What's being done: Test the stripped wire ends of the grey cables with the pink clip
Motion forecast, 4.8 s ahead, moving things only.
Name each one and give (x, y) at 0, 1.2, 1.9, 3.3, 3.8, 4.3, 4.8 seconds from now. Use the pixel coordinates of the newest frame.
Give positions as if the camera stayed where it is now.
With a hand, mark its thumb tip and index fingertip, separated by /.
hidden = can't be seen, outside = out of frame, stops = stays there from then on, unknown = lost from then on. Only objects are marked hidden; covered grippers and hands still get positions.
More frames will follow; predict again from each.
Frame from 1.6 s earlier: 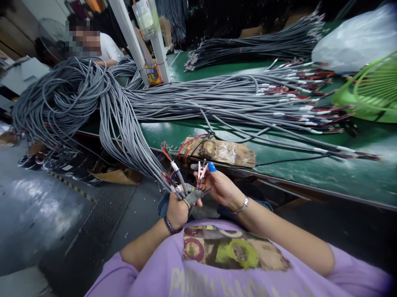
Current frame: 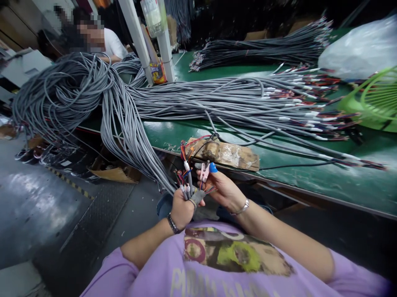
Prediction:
left hand: (204, 190)/(203, 202) (199, 189)/(198, 200) (199, 191)/(198, 202) (198, 201)/(193, 212) (198, 199)/(198, 208) (201, 201)/(200, 211) (191, 193)/(194, 204)
right hand: (207, 164)/(201, 170) (208, 166)/(204, 169) (210, 164)/(203, 169) (200, 191)/(204, 197) (200, 190)/(198, 191) (191, 195)/(196, 198) (191, 190)/(196, 194)

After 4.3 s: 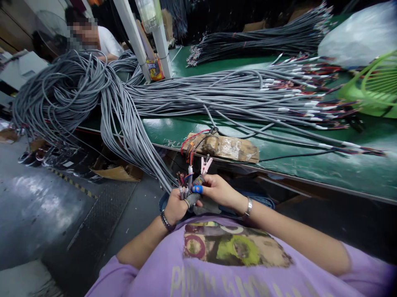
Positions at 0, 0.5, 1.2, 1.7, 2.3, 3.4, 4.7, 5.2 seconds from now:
left hand: (202, 195)/(201, 205) (192, 187)/(196, 198) (193, 189)/(196, 200) (200, 185)/(200, 191) (210, 185)/(209, 191) (204, 180)/(206, 189) (202, 182)/(206, 193) (211, 195)/(208, 209)
right hand: (192, 188)/(197, 192) (192, 184)/(197, 188) (190, 183)/(193, 188) (212, 158)/(205, 169) (208, 154)/(202, 163) (207, 158)/(203, 162) (210, 158)/(202, 166) (200, 189)/(202, 192)

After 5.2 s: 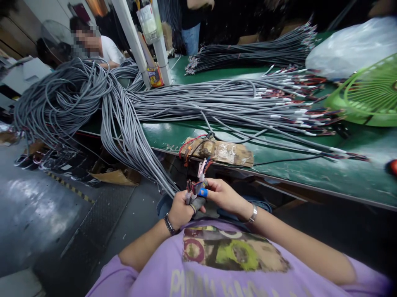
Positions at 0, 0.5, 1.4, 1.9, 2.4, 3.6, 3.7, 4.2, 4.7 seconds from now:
left hand: (208, 198)/(205, 212) (194, 190)/(198, 201) (195, 189)/(199, 195) (203, 183)/(206, 192) (202, 189)/(204, 196) (198, 190)/(200, 197) (198, 189)/(200, 196) (204, 184)/(204, 192) (197, 190)/(200, 195)
right hand: (197, 192)/(199, 194) (197, 187)/(202, 192) (209, 165)/(205, 174) (205, 162)/(199, 167) (211, 158)/(202, 170) (204, 164)/(199, 168) (205, 163)/(199, 168) (204, 163)/(200, 166) (210, 161)/(202, 172)

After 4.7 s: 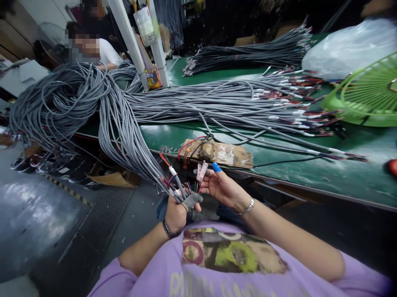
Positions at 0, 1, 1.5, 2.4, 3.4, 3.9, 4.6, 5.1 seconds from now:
right hand: (209, 163)/(201, 174) (194, 188)/(201, 192) (206, 168)/(202, 177) (209, 159)/(198, 171) (206, 163)/(198, 170) (203, 162)/(197, 170) (205, 160)/(198, 168) (214, 163)/(205, 173)

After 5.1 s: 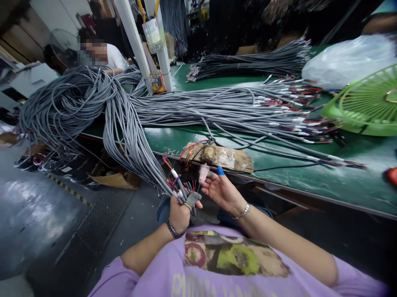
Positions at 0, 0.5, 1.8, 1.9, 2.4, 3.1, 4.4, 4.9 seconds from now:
bundle of grey cables with stripped ends: (130, 146) (127, 154) (126, 156) (128, 155) (125, 155) (125, 154) (130, 144) (130, 144)
left hand: (196, 192)/(200, 199) (188, 194)/(188, 188) (192, 210)/(203, 208) (195, 212)/(203, 211) (196, 223)/(203, 219) (189, 194)/(193, 192) (196, 196)/(195, 205) (193, 193)/(191, 200)
right hand: (216, 166)/(207, 175) (232, 219)/(227, 222) unknown

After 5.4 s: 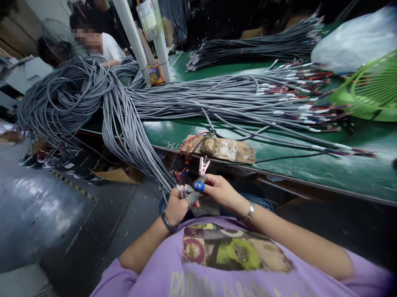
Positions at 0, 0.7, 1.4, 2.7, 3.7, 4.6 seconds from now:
left hand: (201, 193)/(197, 202) (204, 184)/(197, 191) (207, 185)/(200, 193) (204, 184)/(199, 193) (206, 182)/(203, 191) (210, 199)/(206, 205)
right hand: (195, 185)/(199, 187) (209, 157)/(203, 171) (211, 154)/(199, 165) (212, 155)/(200, 165) (207, 155)/(200, 163) (199, 191)/(201, 194)

